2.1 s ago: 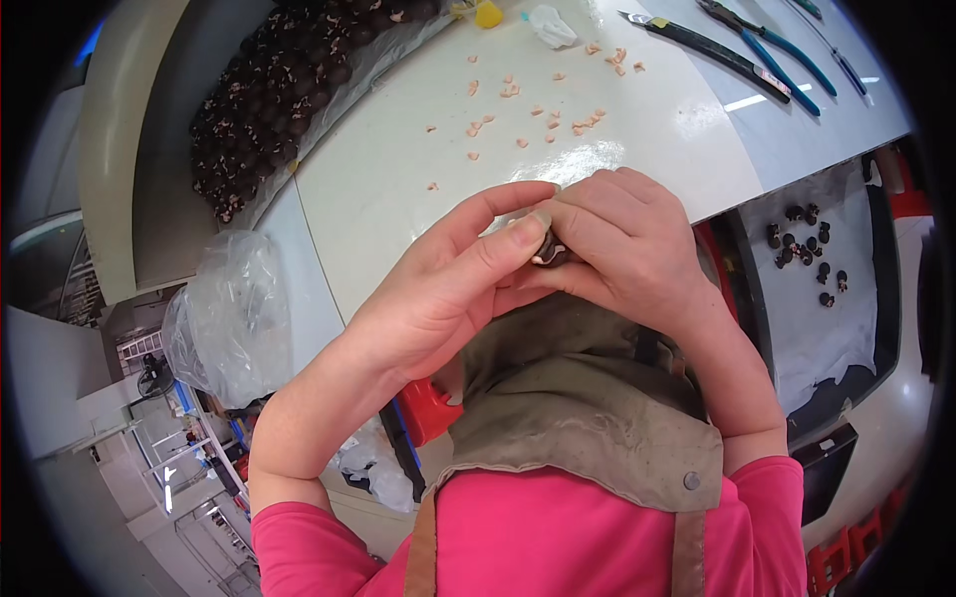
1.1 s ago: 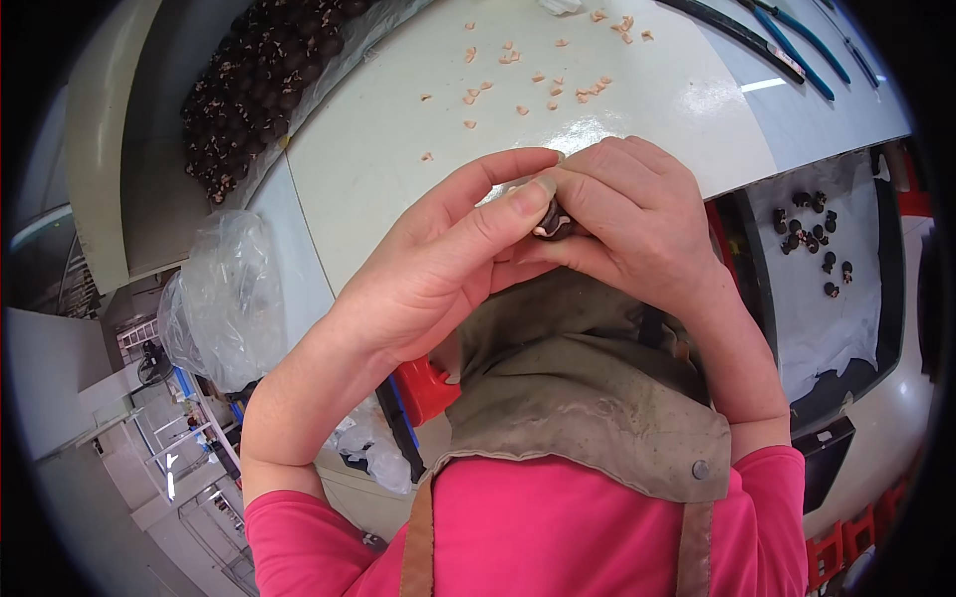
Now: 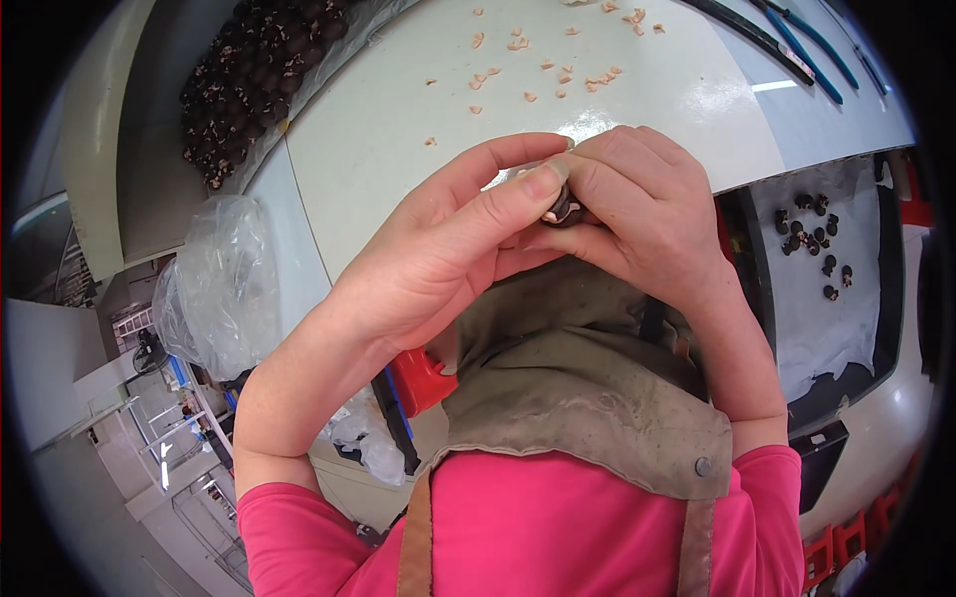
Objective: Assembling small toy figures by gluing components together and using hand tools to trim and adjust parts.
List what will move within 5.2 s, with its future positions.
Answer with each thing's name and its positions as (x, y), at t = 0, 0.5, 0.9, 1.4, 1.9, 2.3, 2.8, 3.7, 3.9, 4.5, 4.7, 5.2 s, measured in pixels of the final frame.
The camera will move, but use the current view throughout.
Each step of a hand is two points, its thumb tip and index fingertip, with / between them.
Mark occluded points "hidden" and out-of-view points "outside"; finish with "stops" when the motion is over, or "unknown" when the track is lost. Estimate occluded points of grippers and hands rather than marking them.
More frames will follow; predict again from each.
small brown-haired toy figure: (563, 207) (557, 300) (566, 333) (569, 327) (578, 330) (579, 327) (580, 323) (586, 322) (587, 324) (583, 325) (583, 325) (591, 331)
left hand: (549, 162)/(563, 151) (534, 300)/(550, 213) (543, 337)/(562, 257) (574, 357)/(555, 272) (587, 358)/(572, 299) (582, 359)/(572, 296) (581, 348)/(581, 287) (582, 343)/(586, 293) (589, 353)/(589, 293) (587, 364)/(587, 289) (589, 358)/(578, 292) (591, 360)/(591, 302)
right hand: (553, 227)/(568, 179) (566, 320)/(559, 266) (582, 345)/(572, 312) (600, 331)/(586, 303) (604, 326)/(595, 306) (607, 324)/(598, 306) (607, 320)/(605, 298) (605, 336)/(602, 286) (609, 326)/(602, 289) (605, 327)/(603, 303) stops

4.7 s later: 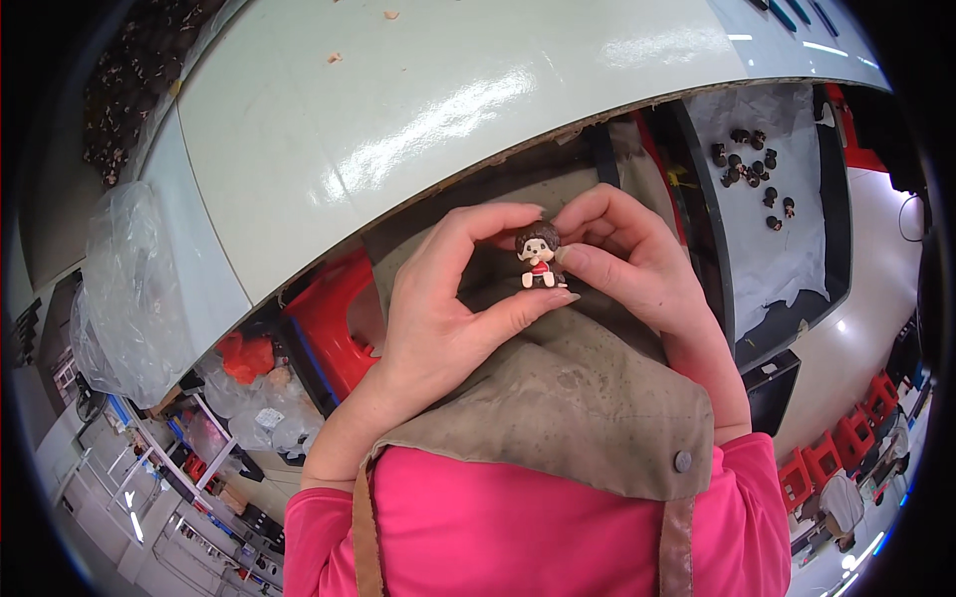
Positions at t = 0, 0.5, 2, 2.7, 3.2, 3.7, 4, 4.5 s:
small brown-haired toy figure: hidden hidden hidden (554, 253) (550, 262) (545, 260) (547, 253) (519, 252)
left hand: (553, 295)/(530, 213) (554, 297)/(549, 222) outside (530, 243)/(551, 195) (524, 251)/(550, 212) (512, 241)/(542, 213) (518, 243)/(544, 206) (491, 237)/(523, 195)
right hand: (568, 255)/(559, 228) (567, 257)/(551, 225) (726, 192)/(721, 187) (580, 304)/(606, 247) (549, 307)/(581, 266) (549, 295)/(570, 268) (551, 293)/(578, 260) (856, 95)/(853, 83)

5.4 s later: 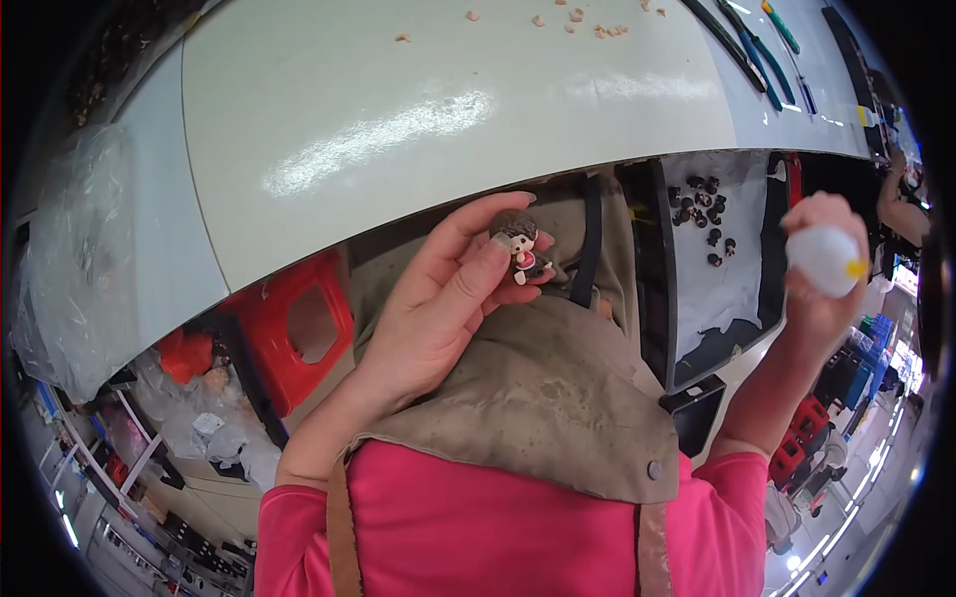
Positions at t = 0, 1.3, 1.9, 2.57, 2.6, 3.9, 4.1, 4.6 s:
small brown-haired toy figure: (520, 246) (545, 268) (559, 263) (462, 36) (466, 28) (467, 1) stops
white glue bottle with yellow tip: (825, 258) (690, 309) (738, 252) (772, 15) stops
left hand: (495, 241)/(515, 198) (536, 297)/(540, 224) (534, 265)/(538, 200) (408, 12)/outside (406, 4)/outside outside outside outside
right hand: (774, 269)/(810, 209) (667, 354)/(710, 295) (792, 265)/(751, 228) (779, 2)/(796, 9) (789, 8)/(807, 14) (694, 5)/outside (682, 7)/outside (703, 12)/outside

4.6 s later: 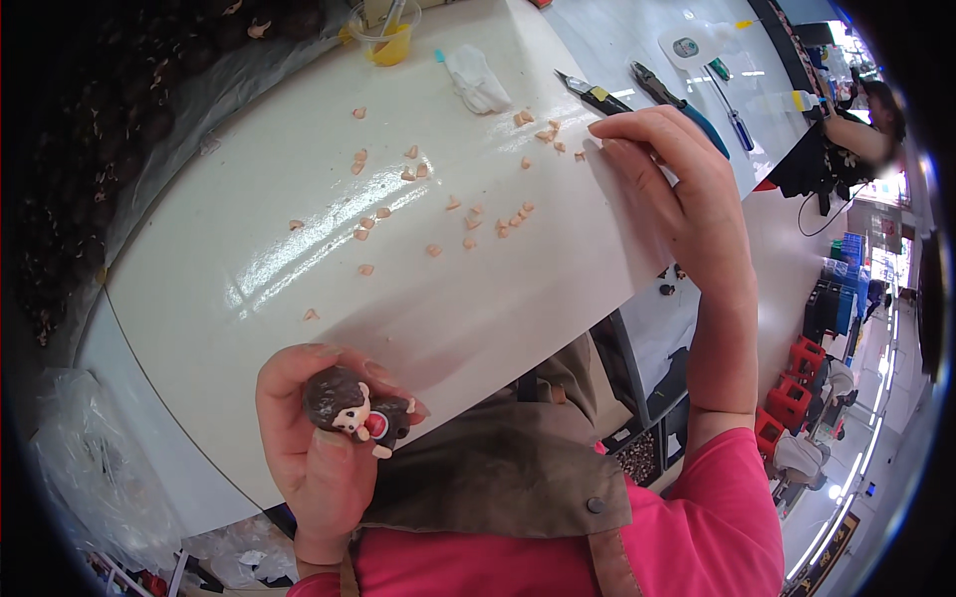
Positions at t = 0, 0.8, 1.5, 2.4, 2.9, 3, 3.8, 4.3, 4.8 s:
small brown-haired toy figure: (356, 410) (357, 409) (361, 422) (393, 430) (527, 498) (531, 502) (518, 487) (522, 485) (529, 493)
tiny peach plastic toy limb: (580, 155) (578, 148) (581, 137) (622, 334) (559, 475) (561, 478) (555, 464) (575, 488) (550, 502)
left hand: (325, 435)/(316, 346) (326, 435)/(317, 346) (330, 454)/(324, 359) (374, 452)/(353, 364) (508, 513)/(510, 456) (513, 517)/(516, 462) (494, 497)/(508, 450) (510, 499)/(509, 451) (522, 505)/(519, 475)
right hand: (627, 150)/(614, 133) (604, 153)/(603, 141) (614, 145)/(610, 131) (642, 299)/(657, 285) (571, 455)/(569, 454) (575, 453)/(570, 456) (566, 447)/(565, 448) (581, 470)/(580, 458) (551, 483)/(559, 480)

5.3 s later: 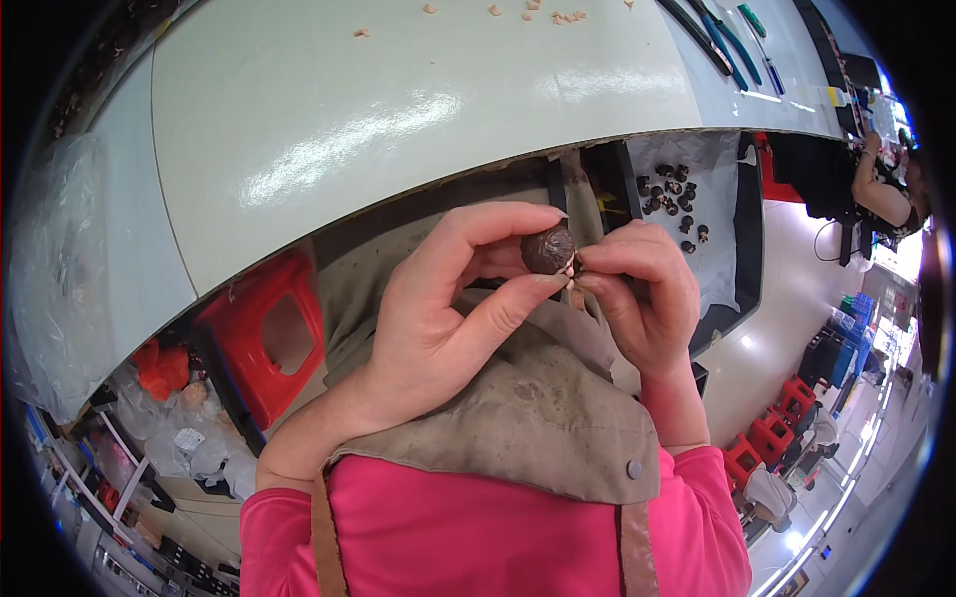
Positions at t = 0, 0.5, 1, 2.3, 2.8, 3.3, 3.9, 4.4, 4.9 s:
small brown-haired toy figure: (551, 254) (552, 252) (553, 251) (554, 242) (560, 247) (554, 241) (548, 235) (551, 236) (566, 239)
tiny peach plastic toy limb: (578, 267) (603, 273) (576, 262) (577, 263) (577, 274) (568, 262) (568, 253) hidden hidden
right hand: (577, 277)/(595, 253) (610, 274)/(615, 261) (597, 268)/(585, 254) (585, 274)/(596, 257) (593, 279)/(593, 263) (589, 267)/(587, 253) (584, 258)/(587, 249) (601, 253)/(601, 239) (581, 281)/(601, 237)

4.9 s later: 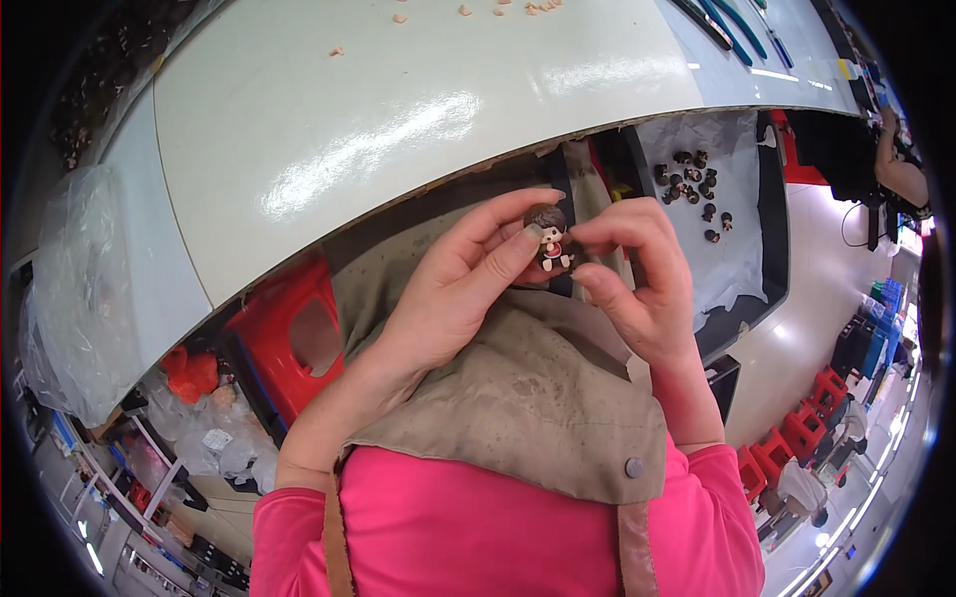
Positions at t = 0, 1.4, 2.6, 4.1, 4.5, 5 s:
right hand: (569, 280)/(587, 233) (561, 279)/(578, 214) (709, 229)/(723, 218) (538, 297)/(567, 249) (536, 292)/(564, 246) (522, 292)/(551, 237)

